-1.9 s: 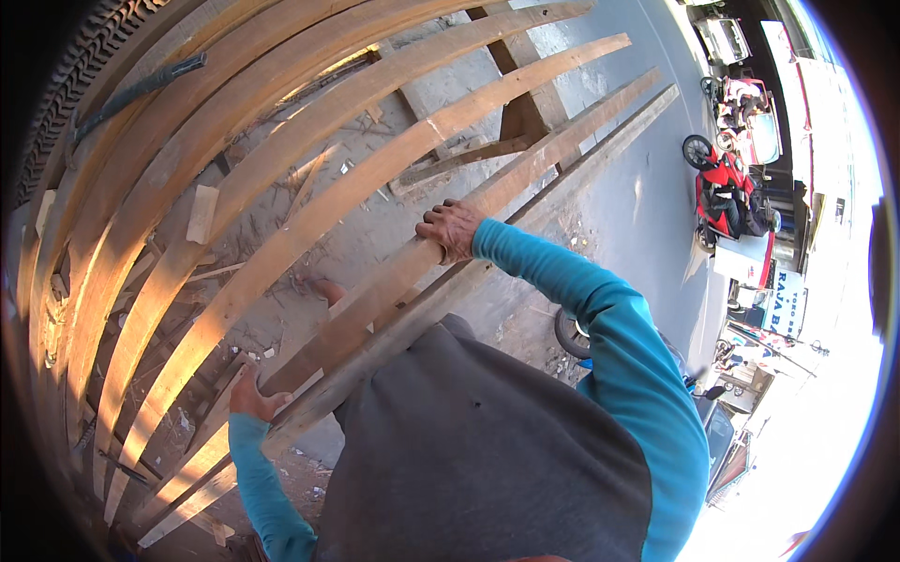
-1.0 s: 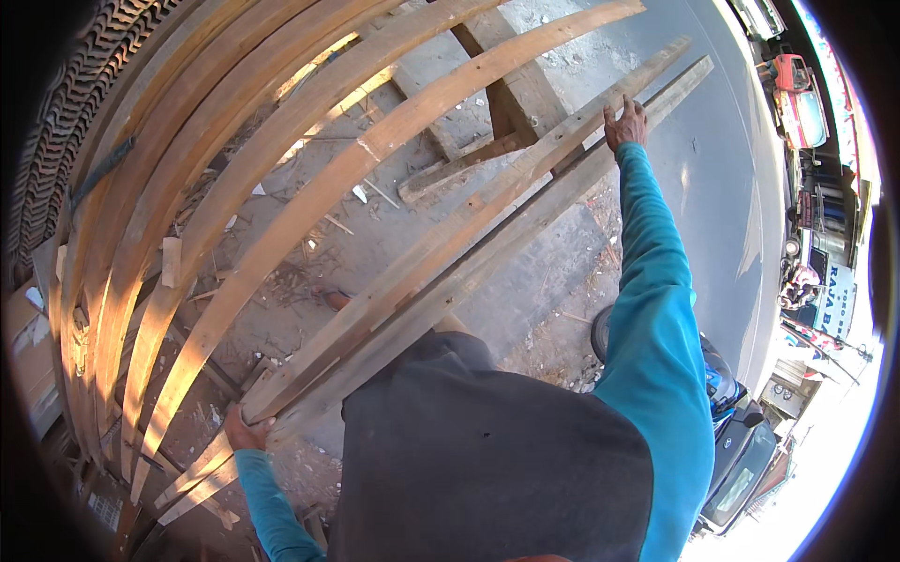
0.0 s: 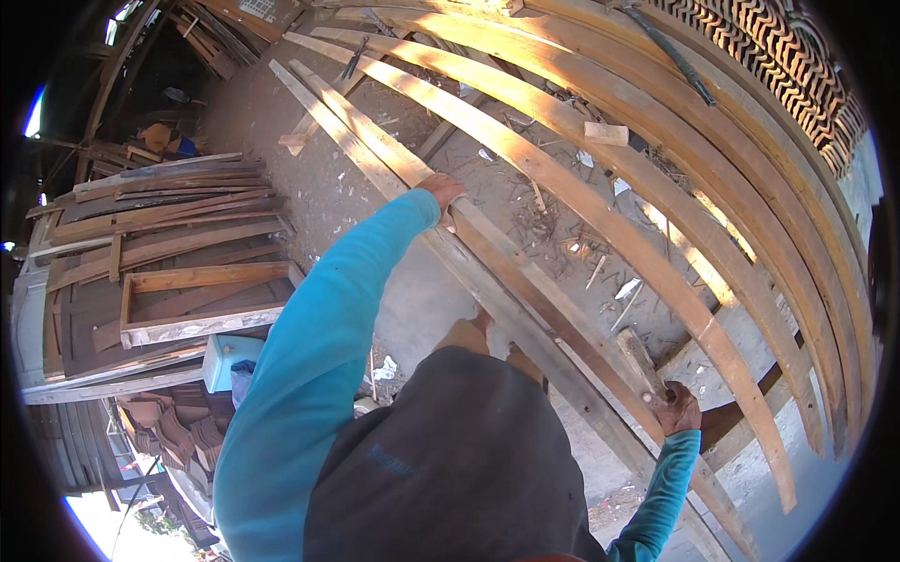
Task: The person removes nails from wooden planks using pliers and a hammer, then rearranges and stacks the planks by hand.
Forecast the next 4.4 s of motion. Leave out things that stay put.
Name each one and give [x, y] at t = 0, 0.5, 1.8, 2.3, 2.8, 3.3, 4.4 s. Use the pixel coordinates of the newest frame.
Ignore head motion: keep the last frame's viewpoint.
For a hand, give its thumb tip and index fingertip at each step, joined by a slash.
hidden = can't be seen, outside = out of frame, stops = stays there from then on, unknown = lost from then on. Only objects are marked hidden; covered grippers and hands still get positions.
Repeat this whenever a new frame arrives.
long wooden plank: [520, 274] [529, 276] [532, 284] [523, 270] [512, 248] [482, 223] [480, 239]
claw hammer with black grip: [665, 49] [665, 49] [665, 49] [665, 49] [665, 49] hidden [540, 301]
left hand: [447, 228]/[465, 197] [451, 229]/[469, 195] [446, 182]/[442, 176] [451, 182]/[445, 177] [442, 187]/[448, 152] [418, 189]/[435, 165] [416, 198]/[428, 157]
right hand: [653, 391]/[674, 381] [639, 393]/[649, 403] [645, 391]/[653, 401] [646, 395]/[658, 393] [651, 339]/[667, 337] [694, 71]/[712, 48] [521, 325]/[520, 348]

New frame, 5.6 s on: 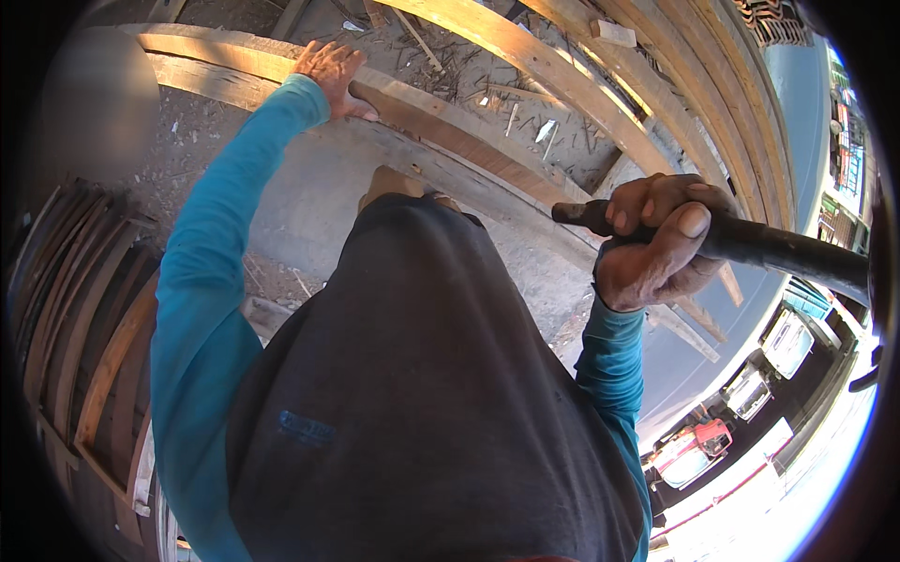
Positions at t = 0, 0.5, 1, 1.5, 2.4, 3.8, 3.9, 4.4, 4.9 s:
long wooden plank: [436, 126] [430, 122] [427, 130] [420, 129] [473, 160] [466, 167] [462, 165] [443, 156] [426, 147]
claw hammer with black grip: [766, 246] [832, 240] [558, 168] [499, 167] [543, 232] [602, 260] [618, 237] [733, 45] [725, 7]
left hand: [368, 115]/[357, 53] [370, 115]/[358, 52] [361, 119]/[358, 61] [362, 116]/[365, 62] [336, 113]/[346, 66] [338, 126]/[344, 73] [341, 131]/[346, 78] [349, 136]/[358, 89] [362, 134]/[368, 86]
right hand: [693, 206]/[691, 182] [830, 220]/[788, 189] [537, 207]/[539, 220] [489, 220]/[511, 213] [521, 268]/[533, 270] [571, 281]/[572, 291] [589, 260]/[589, 271] [721, 73]/[733, 76] [725, 43]/[729, 24]

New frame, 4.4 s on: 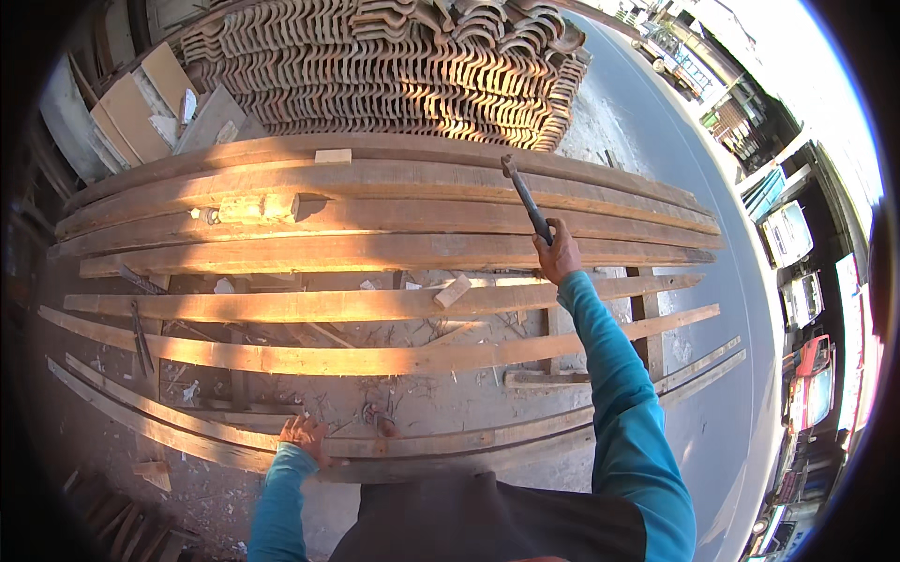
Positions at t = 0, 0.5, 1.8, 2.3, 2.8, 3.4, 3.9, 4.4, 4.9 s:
long wooden plank: [408, 445] [392, 448] [425, 440] [496, 412] [379, 296] [347, 254] [341, 254] [379, 251] [433, 247]
claw hammer with black grip: [529, 202] [506, 161] [506, 174] stops
left hand: [337, 463]/[323, 428] [345, 459]/[329, 424] [411, 466]/[399, 434] [339, 449]/[340, 409] [275, 307]/[279, 275] [259, 274]/[254, 230] [259, 275]/[244, 233] [247, 263]/[233, 244] [404, 448]/[392, 429]
right hand: [538, 236]/[549, 223] [529, 192]/[520, 171] [582, 431]/[587, 408] [578, 423]/[588, 388] [558, 324]/[578, 286] [483, 279]/[501, 248] [466, 257]/[491, 229] [466, 258]/[487, 243] [489, 339]/[500, 323]

